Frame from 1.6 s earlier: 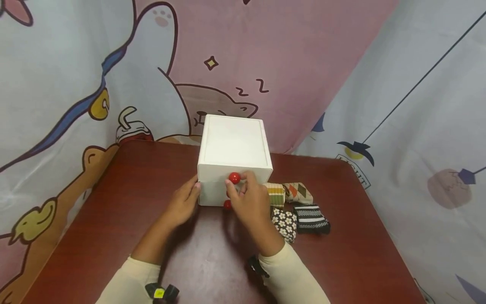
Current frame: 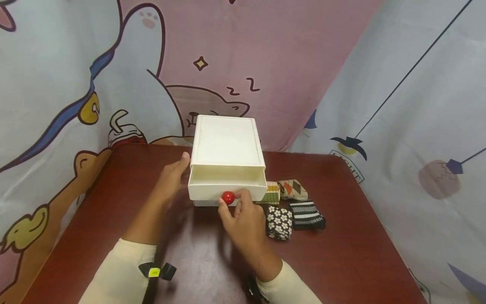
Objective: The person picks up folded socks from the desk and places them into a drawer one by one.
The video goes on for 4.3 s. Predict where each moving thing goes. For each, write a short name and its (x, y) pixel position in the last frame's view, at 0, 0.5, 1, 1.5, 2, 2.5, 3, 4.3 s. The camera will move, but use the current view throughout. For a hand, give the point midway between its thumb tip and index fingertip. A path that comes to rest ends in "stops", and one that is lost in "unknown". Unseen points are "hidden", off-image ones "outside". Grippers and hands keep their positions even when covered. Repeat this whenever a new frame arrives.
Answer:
white drawer with red knob: (228, 186) (228, 189) (229, 195) (233, 197) (228, 203) stops
right hand: (232, 199) (232, 206) (233, 219) (233, 225) (281, 221) (295, 220) (291, 222) (282, 219)

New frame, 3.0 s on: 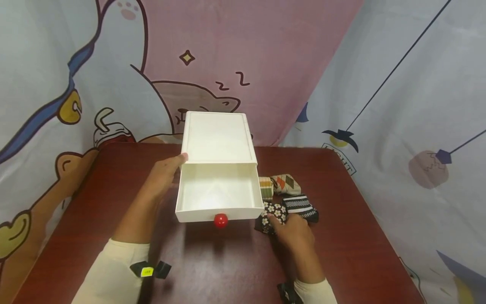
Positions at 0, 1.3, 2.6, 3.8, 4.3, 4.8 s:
folded black socks with white flowers: (272, 216) (269, 215) (282, 195) (212, 178) (203, 189) (201, 194)
right hand: (285, 218) (276, 215) (289, 195) (218, 175) (207, 184) (204, 190)

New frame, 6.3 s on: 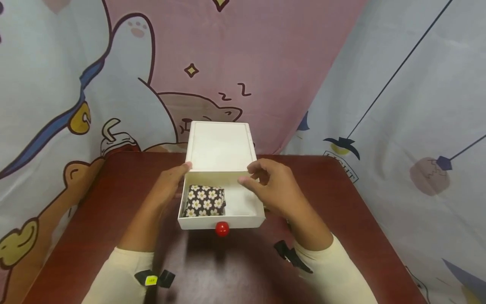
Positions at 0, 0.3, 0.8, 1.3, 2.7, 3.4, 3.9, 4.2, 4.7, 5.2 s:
folded black and white striped socks: (301, 217) (301, 217) (301, 217) (301, 217) (301, 217) (300, 217) (303, 214) (302, 212) (300, 205) (297, 196)
right hand: (249, 176) (274, 168) (292, 171) (298, 183) (308, 211) (306, 211) (310, 210) (308, 207) (305, 201) (304, 192)

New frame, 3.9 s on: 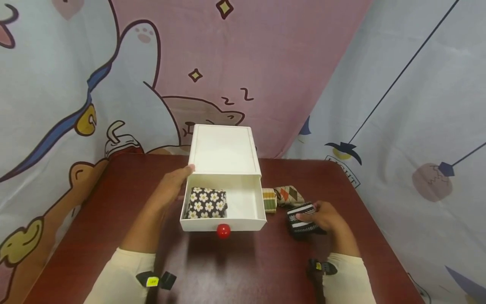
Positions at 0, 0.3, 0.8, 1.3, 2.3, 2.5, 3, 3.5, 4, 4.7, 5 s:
folded black and white striped socks: (304, 218) (303, 215) (301, 209) (298, 200) (272, 177) (262, 179) (247, 188) (244, 199) (245, 207) stops
right hand: (311, 214) (309, 211) (307, 205) (305, 195) (277, 173) (265, 174) (249, 183) (241, 195) (239, 203) (241, 186) (251, 182)

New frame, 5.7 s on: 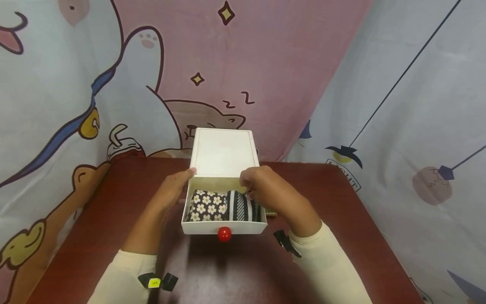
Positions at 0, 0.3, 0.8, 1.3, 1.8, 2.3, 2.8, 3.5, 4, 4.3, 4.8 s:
white drawer with red knob: (225, 223) (225, 223) (225, 223) (225, 223) (225, 223) (225, 222) (227, 209) (226, 193) (226, 186) stops
right hand: (252, 193) (251, 191) (253, 190) (238, 218) (226, 236) (226, 234) (228, 220) (227, 201) (227, 192) stops

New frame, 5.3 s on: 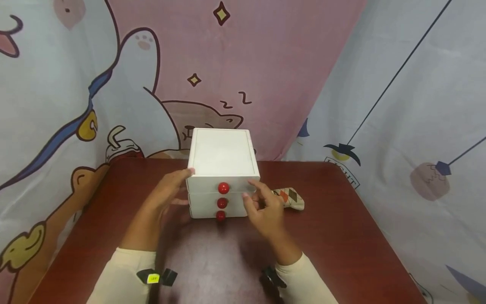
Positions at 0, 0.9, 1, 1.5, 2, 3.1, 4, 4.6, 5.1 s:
white drawer with red knob: (222, 200) (222, 200) (222, 198) (222, 199) (222, 202) (222, 214) (223, 225) stops
right hand: (251, 188) (226, 205) (226, 205) (225, 207) (226, 209) (225, 231) (227, 254) (229, 258) (268, 227)

